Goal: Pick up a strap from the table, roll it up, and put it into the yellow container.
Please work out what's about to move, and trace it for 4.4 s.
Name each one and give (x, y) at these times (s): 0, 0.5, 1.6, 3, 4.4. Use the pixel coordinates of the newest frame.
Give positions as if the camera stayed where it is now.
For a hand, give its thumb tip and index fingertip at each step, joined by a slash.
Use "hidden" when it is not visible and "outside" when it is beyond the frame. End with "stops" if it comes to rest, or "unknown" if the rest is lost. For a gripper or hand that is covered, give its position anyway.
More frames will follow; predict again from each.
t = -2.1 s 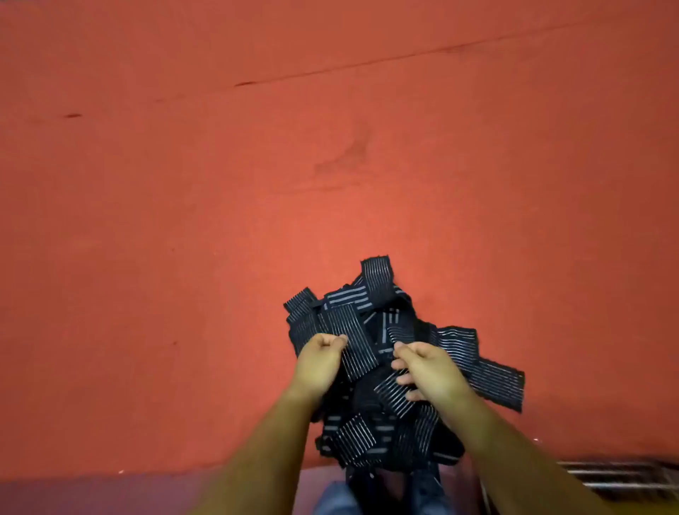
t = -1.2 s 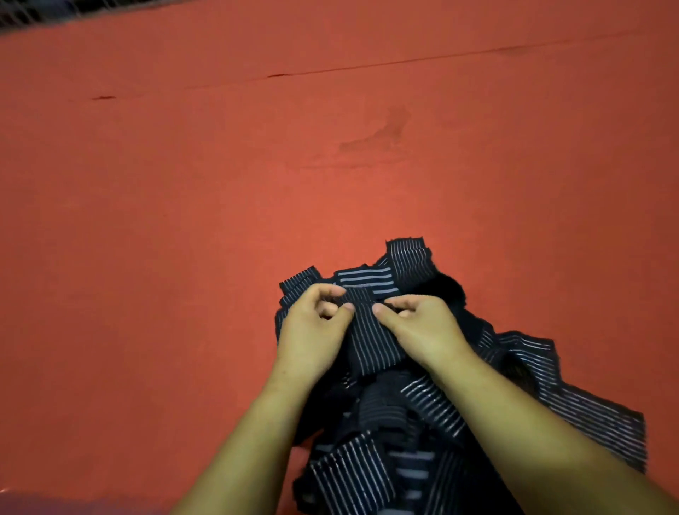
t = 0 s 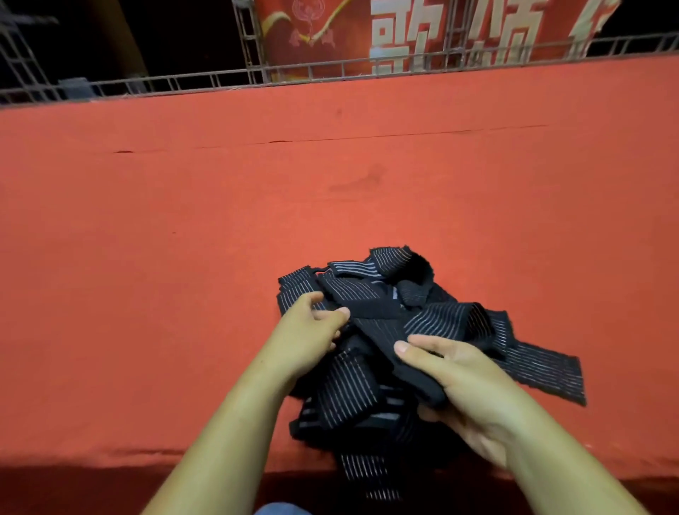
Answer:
black strap with thin white stripes: hidden hidden (436, 379) (350, 379) (381, 422)
left hand: (346, 303)/(329, 287) (348, 307)/(351, 260) (384, 382)/(399, 335) (322, 356)/(342, 340) (367, 409)/(384, 375)
right hand: (392, 346)/(395, 336) (416, 316)/(409, 312) (458, 347)/(425, 353) (405, 391)/(403, 354) (401, 371)/(375, 373)

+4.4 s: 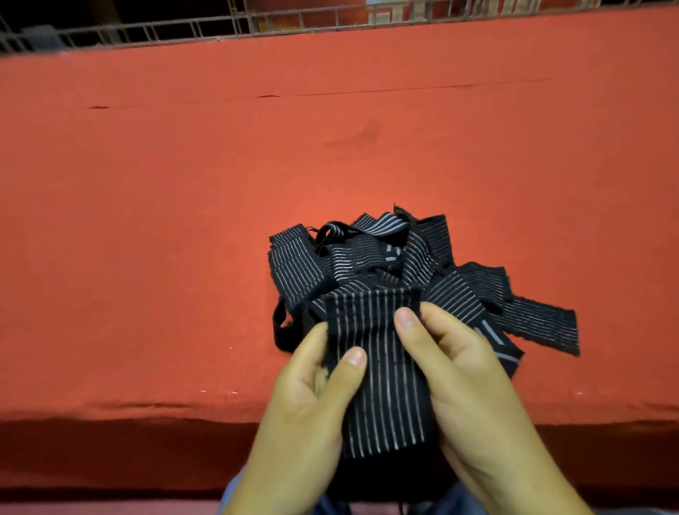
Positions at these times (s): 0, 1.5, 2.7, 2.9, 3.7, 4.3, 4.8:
black strap with thin white stripes: (378, 366) (301, 355) (334, 369) (335, 372) (352, 406) (350, 418) (366, 421)
tangled pile of black striped straps: (393, 281) (393, 281) (372, 295) (374, 298) (383, 298) (391, 301) (385, 298)
left hand: (363, 354)/(381, 319) (305, 306)/(309, 307) (278, 328)/(286, 325) (290, 342)/(302, 336) (341, 330)/(322, 269) (304, 277)/(302, 283) (231, 279)/(234, 289)
right hand: (399, 316)/(372, 319) (309, 322)/(303, 299) (323, 319)/(311, 333) (317, 315)/(316, 338) (329, 338)/(324, 338) (338, 325)/(365, 367) (345, 338)/(344, 336)

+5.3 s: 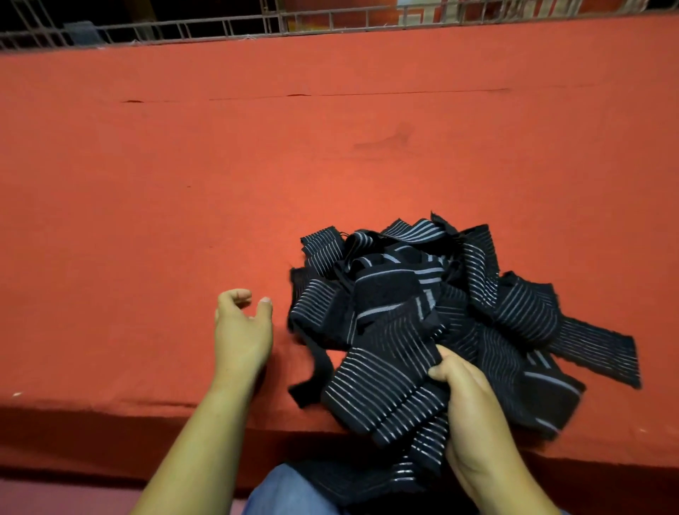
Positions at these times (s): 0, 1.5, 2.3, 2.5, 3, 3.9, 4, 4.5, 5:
black strap with thin white stripes: (424, 441) (369, 425) (377, 423) (380, 429) (379, 433) (402, 514) outside outside outside
tangled pile of black striped straps: (435, 313) (435, 311) (434, 311) (434, 313) (434, 313) (417, 320) stops
left hand: (267, 300)/(254, 297) (356, 359)/(360, 354) (363, 405)/(383, 383) (367, 403)/(388, 381) (369, 402)/(393, 389) (398, 464)/(426, 445) (421, 487)/(446, 467) outside outside
right hand: (424, 370)/(405, 371) (375, 363)/(371, 330) (384, 330)/(378, 365) (387, 336)/(379, 358) (386, 336)/(378, 357) (504, 319)/(459, 366) (531, 329)/(470, 374) (577, 452)/(489, 501) outside

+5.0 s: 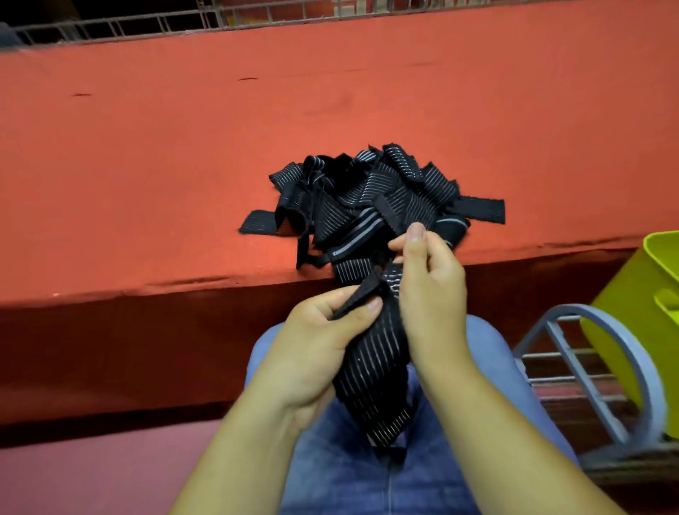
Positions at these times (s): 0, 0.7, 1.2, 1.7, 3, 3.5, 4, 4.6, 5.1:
black strap with thin white stripes: (376, 361) (359, 368) (356, 344) (366, 299) (359, 309) (377, 307) (373, 291) (286, 297) (375, 317)
left hand: (377, 307)/(392, 295) (349, 305)/(346, 288) (313, 275)/(333, 266) (357, 275)/(365, 273) (285, 260)/(304, 251) (298, 275)/(310, 274) (261, 253)/(270, 255) (189, 237)/(197, 237) (303, 263)/(326, 274)
right hand: (416, 226)/(391, 252) (361, 304)/(357, 312) (410, 257)/(391, 256) (426, 130)/(386, 140) (408, 295)/(397, 317) (446, 271)/(421, 281) (467, 258)/(441, 298) (463, 287)/(460, 277) (410, 288)/(399, 284)

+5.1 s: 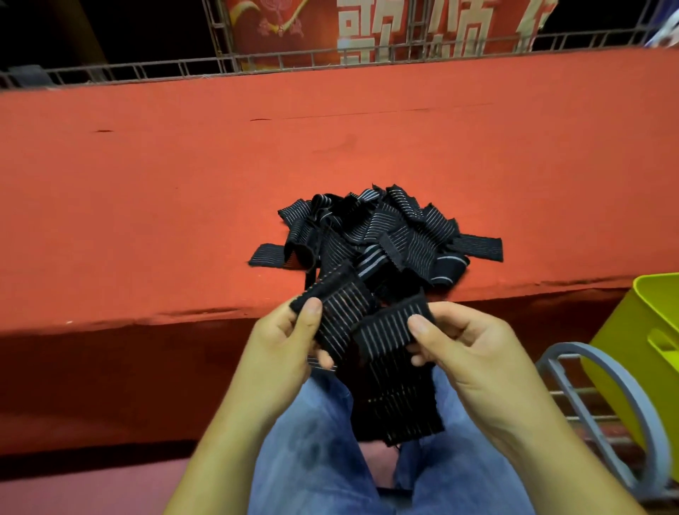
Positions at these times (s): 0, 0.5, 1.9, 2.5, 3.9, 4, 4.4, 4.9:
black strap with thin white stripes: (380, 350) (378, 353) (382, 370) (373, 362) (435, 305) (424, 309) (388, 336) (394, 351)
left hand: (314, 298)/(335, 309) (354, 310)/(377, 305) (367, 314)/(385, 309) (358, 308)/(365, 290) (374, 369)/(380, 345) (377, 356)/(380, 319) (371, 276)/(378, 249) (377, 297)/(389, 289)
right hand: (412, 324)/(402, 320) (393, 304)/(389, 304) (403, 303)/(390, 315) (396, 319)/(381, 322) (469, 238)/(456, 241) (450, 253)/(437, 252) (411, 285)/(394, 284) (410, 291)/(389, 280)

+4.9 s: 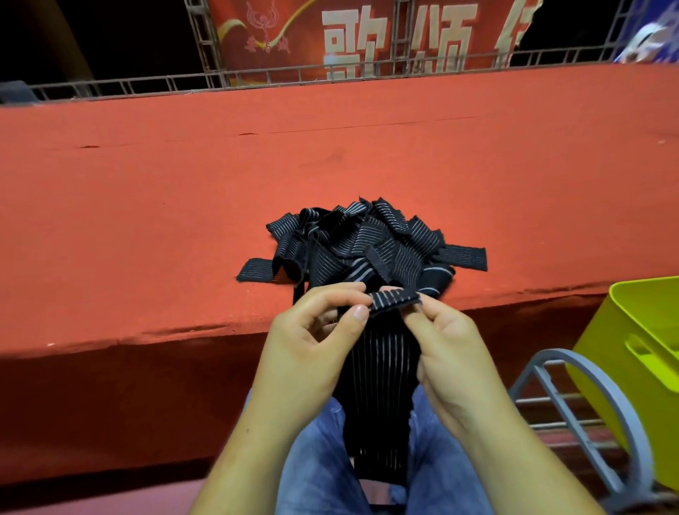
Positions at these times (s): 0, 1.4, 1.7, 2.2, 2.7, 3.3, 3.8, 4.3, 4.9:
black strap with thin white stripes: (380, 366) (374, 363) (375, 362) (378, 356) (374, 354) (371, 352) (377, 357) (383, 377) (381, 389)
left hand: (362, 313)/(373, 305) (350, 316)/(356, 289) (349, 319)/(361, 296) (341, 332)/(367, 313) (352, 321)/(353, 287) (349, 318)/(355, 296) (354, 327)/(364, 304) (361, 348)/(372, 324) (360, 365)/(359, 335)
right hand: (395, 305)/(373, 295) (394, 302)/(364, 328) (402, 290)/(363, 315) (398, 307)/(372, 304) (392, 313)/(372, 305) (382, 307)/(364, 332) (404, 299)/(365, 319) (394, 325)/(372, 329) (393, 355)/(373, 352)

